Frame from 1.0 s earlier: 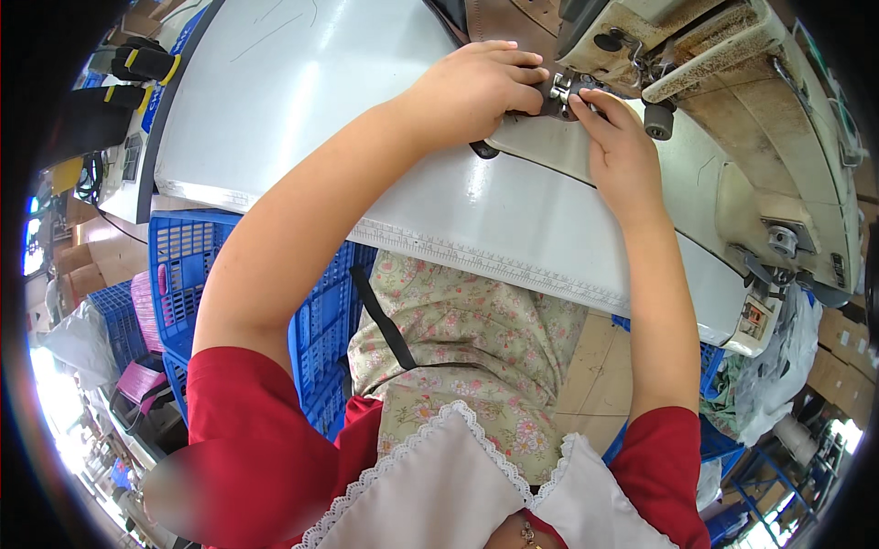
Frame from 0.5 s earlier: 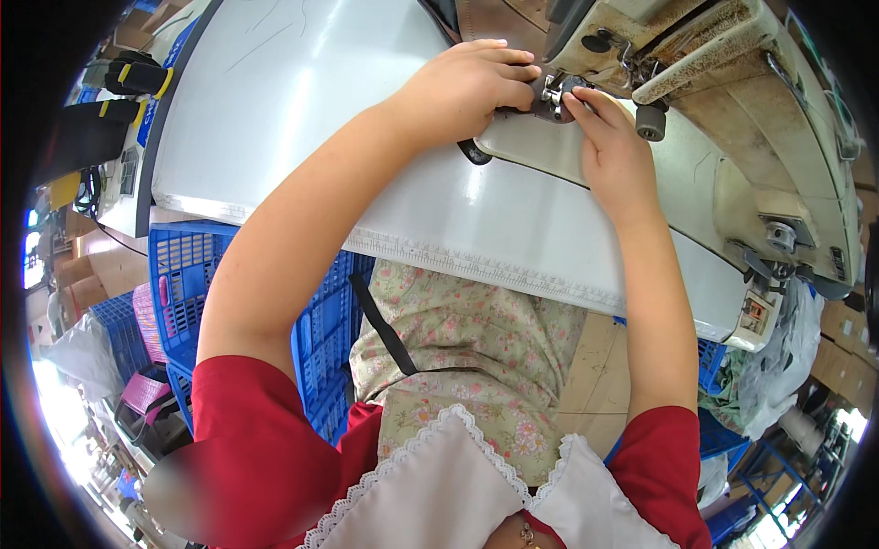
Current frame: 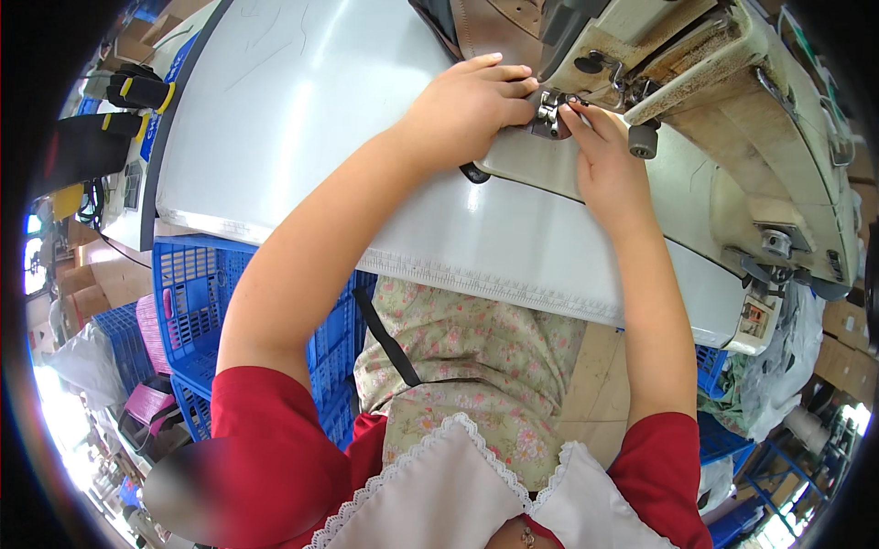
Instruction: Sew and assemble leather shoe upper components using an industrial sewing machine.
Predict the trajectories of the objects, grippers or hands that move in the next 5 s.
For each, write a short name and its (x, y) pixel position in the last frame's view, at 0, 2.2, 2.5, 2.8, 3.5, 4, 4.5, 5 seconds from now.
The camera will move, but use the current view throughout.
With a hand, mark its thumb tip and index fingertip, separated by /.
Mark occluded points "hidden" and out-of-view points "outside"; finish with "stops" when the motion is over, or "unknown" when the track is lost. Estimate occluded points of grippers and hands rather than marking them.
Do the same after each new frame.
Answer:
brown leather boot upper with dark toe rim: (492, 36) (457, 9) (444, 3) (438, 4) outside outside (404, 30) (404, 42)
orange-handled thread snips: (754, 318) (754, 318) (754, 318) (754, 318) (754, 318) (753, 313) (765, 330) (491, 132)
gray sewing machine handwheel: hidden (854, 299) (854, 299) (840, 270) (845, 281) stops
left hand: (497, 115)/(522, 116) (484, 121)/(520, 111) (474, 100)/(510, 85) (470, 97)/(507, 85) (469, 97)/(510, 85) (463, 83)/(503, 74) (458, 109)/(494, 78) (458, 97)/(483, 67)
right hand: (586, 147)/(565, 113) (597, 177)/(586, 157) (841, 305)/(846, 298) (846, 250)/(847, 249) (809, 278)/(809, 277) (757, 309)/(761, 299) (760, 315)/(756, 311) (457, 126)/(608, 58)

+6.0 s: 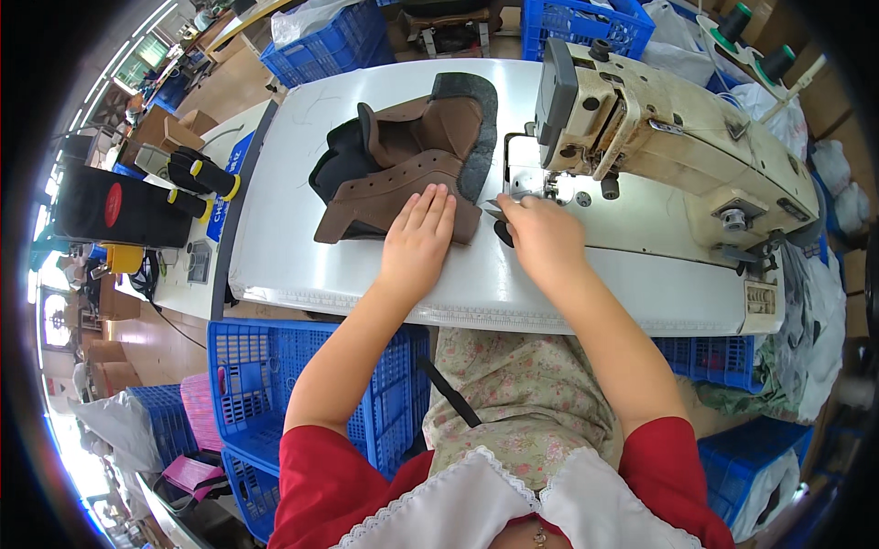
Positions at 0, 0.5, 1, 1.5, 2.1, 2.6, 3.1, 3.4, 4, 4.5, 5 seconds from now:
brown leather boot upper with dark toe rim: (407, 165) (402, 179) (392, 198) (391, 219) (396, 234) (399, 229) (397, 226) (398, 224) (409, 219) stops
orange-handled thread snips: (499, 211) (511, 212) (490, 208) (498, 213) (513, 209) (537, 267) (512, 293) (516, 297) (495, 252) (485, 245) (481, 250)
left hand: (436, 232)/(450, 197) (421, 253)/(438, 218) (411, 281)/(432, 242) (400, 308)/(423, 268) (403, 322)/(424, 287) (449, 302)/(442, 257) (475, 260)/(475, 245) (466, 243)/(459, 242) (434, 236)/(432, 238) (436, 245)/(435, 248) (435, 247)/(434, 250)
right hand: (516, 223)/(505, 201) (512, 225)/(511, 203) (492, 225)/(497, 202) (509, 231)/(508, 206) (498, 216)/(516, 222) (524, 268)/(519, 253) (510, 293)/(499, 276) (509, 299)/(501, 278) (499, 269)/(500, 243) (496, 260)/(495, 240) (497, 266)/(491, 244)

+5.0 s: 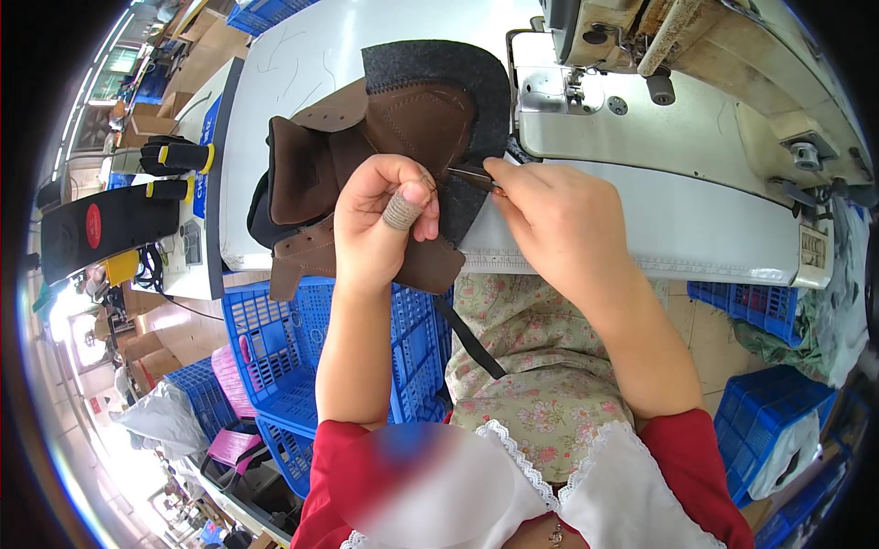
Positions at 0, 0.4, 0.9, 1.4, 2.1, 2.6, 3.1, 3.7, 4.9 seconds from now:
brown leather boot upper with dark toe rim: (378, 154) (383, 164) (363, 153) (308, 149) (298, 155) (269, 316) (337, 378) stops
orange-handled thread snips: (481, 180) (559, 166) (600, 188) (602, 160) (522, 146) (532, 182) (541, 106) (558, 81) (783, 288)
brown leather boot upper with notched toe: hidden hidden hidden hidden hidden hidden (542, 477) (555, 415) (505, 488)
left hand: (416, 183)/(418, 187) (482, 347)/(496, 304) (372, 279)/(383, 223) (304, 280)/(271, 245) (305, 285)/(269, 249) (248, 383)/(228, 376) (455, 504)/(471, 502) (578, 406)/(570, 404) (354, 464)/(334, 414)
right hand: (508, 198)/(498, 169) (554, 187)/(558, 150) (572, 203)/(585, 158) (436, 159)/(445, 139) (483, 142)/(473, 117) (551, 183)/(548, 147) (539, 102)/(537, 67) (561, 64)/(548, 46) (768, 266)/(772, 248)

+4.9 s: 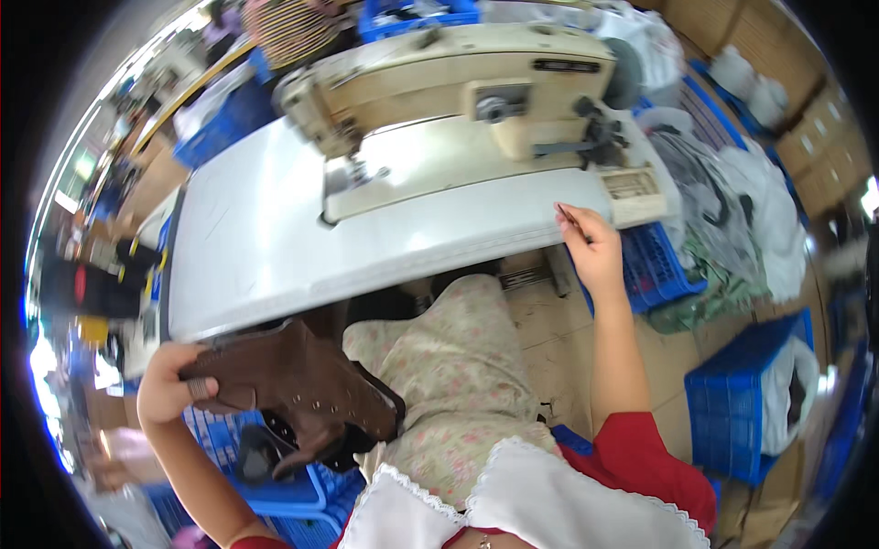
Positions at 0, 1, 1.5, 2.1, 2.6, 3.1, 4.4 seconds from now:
orange-handled thread snips: (571, 222) (638, 198) (638, 195) (631, 193) stops
brown leather boot upper with notched toe: (295, 391) (374, 293) (347, 304) (358, 319) (453, 262) (463, 294) (487, 340)
left hand: (217, 388)/(216, 364) (352, 231)/(370, 223) (297, 255)/(318, 244) (306, 263)/(329, 246) (304, 214)/(340, 219) (361, 284)/(372, 278) (436, 432)/(442, 431)
right hand: (569, 222)/(563, 206) (638, 205)/(632, 185) (640, 205)/(632, 181) (388, 290)/(386, 269) (498, 201)/(461, 188) unknown

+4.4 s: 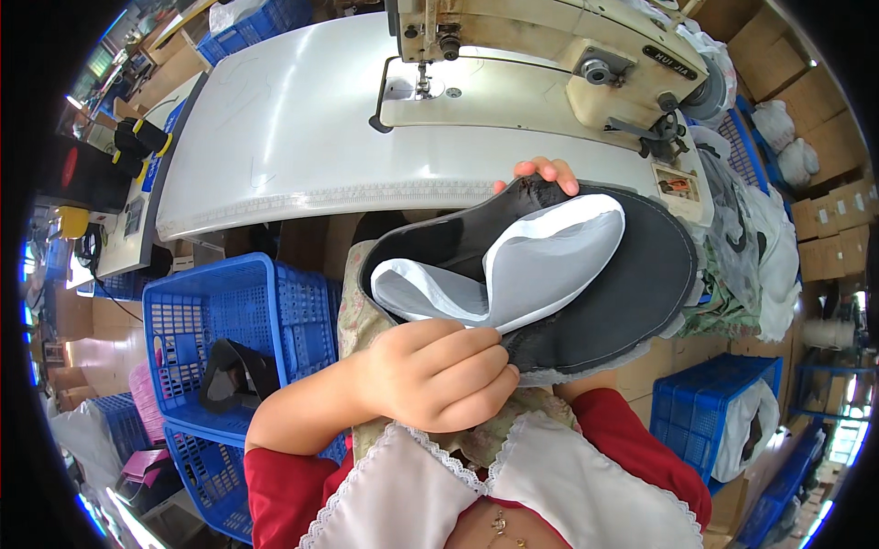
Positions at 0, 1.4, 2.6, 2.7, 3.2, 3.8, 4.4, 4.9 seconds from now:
brown leather boot upper with notched toe: (536, 281) (369, 263) (241, 334) stops
brown leather boot upper with dark toe rim and pale lining: hidden hidden (512, 493) (512, 493) (512, 493) (503, 493) outside (226, 517)
left hand: (492, 370)/(511, 368) (288, 329)/(292, 308) (438, 500)/(447, 499) (455, 498)/(463, 496) (498, 437)/(497, 449) (511, 443)/(504, 444) (365, 517)/(364, 508) (194, 516)/(179, 500)
right hand: (583, 209)/(576, 196) (389, 206)/(375, 177) (421, 104)/(413, 96) (420, 103)/(413, 95) (438, 88)/(430, 80) (413, 93)/(405, 85) (359, 132)/(351, 126) (311, 285)/(295, 273)

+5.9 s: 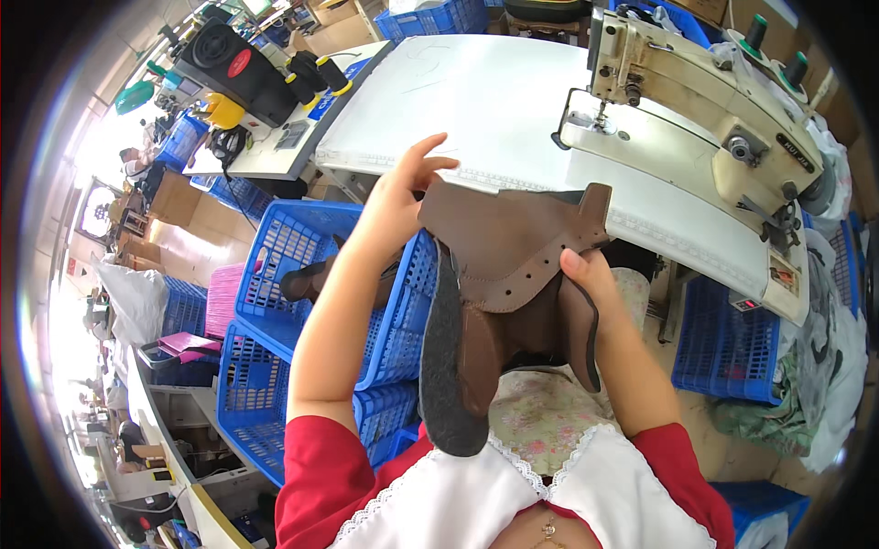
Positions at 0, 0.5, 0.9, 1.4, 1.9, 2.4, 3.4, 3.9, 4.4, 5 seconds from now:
brown leather boot upper with dark toe rim and pale lining: (508, 288) (629, 196) (649, 227) (705, 220) (628, 205) (553, 232) (599, 248) (598, 262) (604, 245) (612, 153)
left hand: (444, 189)/(443, 136) (507, 257)/(503, 196) (574, 266)/(552, 190) (495, 266)/(495, 237) (638, 217)/(580, 230) (677, 254)/(616, 223) (621, 211)/(581, 214) (627, 249)/(588, 246) (566, 307)/(577, 241) (579, 151)/(554, 138)
right hand: (568, 253)/(540, 223) (674, 246)/(640, 222) (642, 299)/(603, 278) (720, 348)/(690, 356) (591, 303)/(576, 281) (535, 318)/(517, 284) (559, 313)/(549, 311) (525, 324)/(508, 321) (566, 298)/(545, 307) (644, 170)/(635, 163)

